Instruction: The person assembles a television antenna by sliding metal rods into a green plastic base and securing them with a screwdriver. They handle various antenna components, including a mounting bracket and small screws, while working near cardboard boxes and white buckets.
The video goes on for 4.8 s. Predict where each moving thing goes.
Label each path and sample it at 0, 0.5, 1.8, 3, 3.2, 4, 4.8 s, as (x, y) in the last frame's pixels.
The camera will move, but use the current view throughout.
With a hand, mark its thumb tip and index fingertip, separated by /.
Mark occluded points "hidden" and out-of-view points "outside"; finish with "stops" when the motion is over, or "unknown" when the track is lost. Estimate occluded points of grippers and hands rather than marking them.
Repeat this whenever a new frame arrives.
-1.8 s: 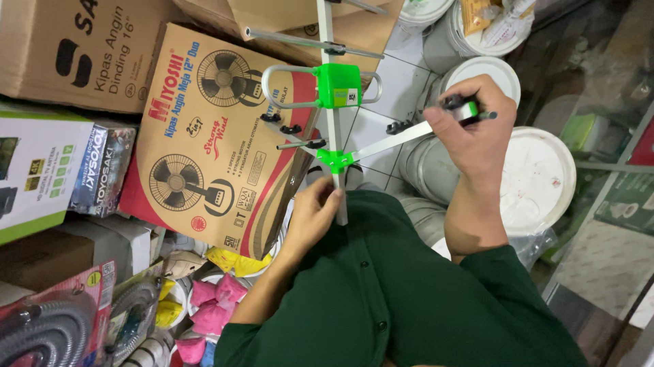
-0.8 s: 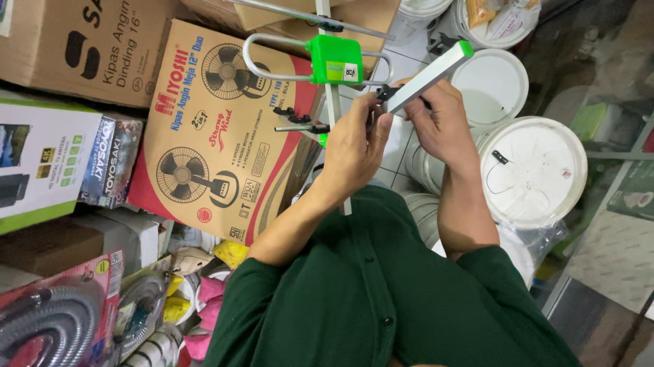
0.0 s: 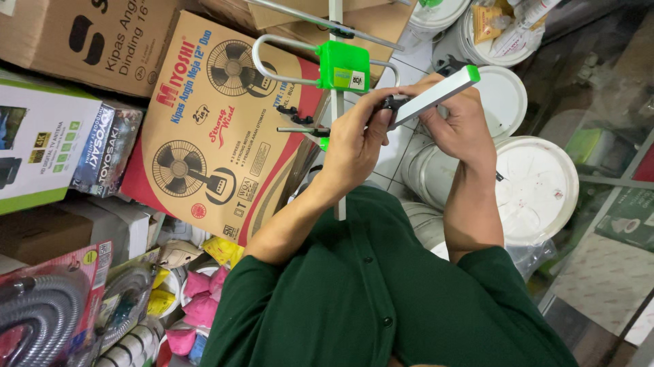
left hand: (390, 110)/(395, 91) (391, 114)/(398, 98) (391, 119)/(399, 102) (389, 122)/(391, 101) (391, 123)/(395, 99) (389, 125)/(399, 106) (386, 126)/(392, 109)
right hand: (415, 103)/(404, 88) (416, 107)/(408, 94) (408, 118)/(408, 101) (419, 113)/(402, 99) (418, 112)/(406, 103) (418, 122)/(407, 106) (411, 123)/(399, 103)

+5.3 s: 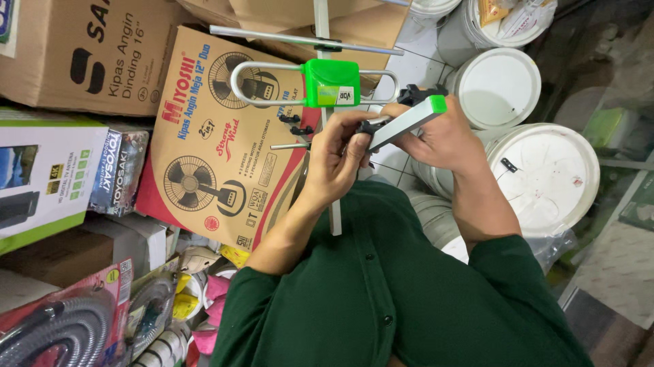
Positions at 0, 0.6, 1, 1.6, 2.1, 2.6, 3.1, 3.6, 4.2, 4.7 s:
TV antenna with green plastic housing: (331, 87) (333, 86) (327, 83) (327, 87) (322, 84) (324, 83) (323, 85) (323, 85) (329, 87) (345, 88)
short metal rod: hidden (416, 130) (414, 128) hidden hidden hidden hidden hidden (452, 99) (462, 119)
left hand: (365, 133)/(372, 118) (367, 131)/(372, 116) (365, 127)/(373, 112) (370, 130)/(386, 112) (368, 123)/(379, 102) (365, 123)/(358, 77) (371, 126)/(369, 82) (368, 125)/(371, 85) (310, 144)/(299, 120) (297, 13)/(341, 18)
right hand: (387, 134)/(382, 113) (389, 129)/(385, 121) (392, 131)/(385, 114) (400, 124)/(391, 115) (402, 119)/(391, 105) (403, 117)/(380, 105) (408, 110)/(378, 106) (404, 104)/(386, 98) (431, 119)/(424, 99) (433, 117)/(437, 110)

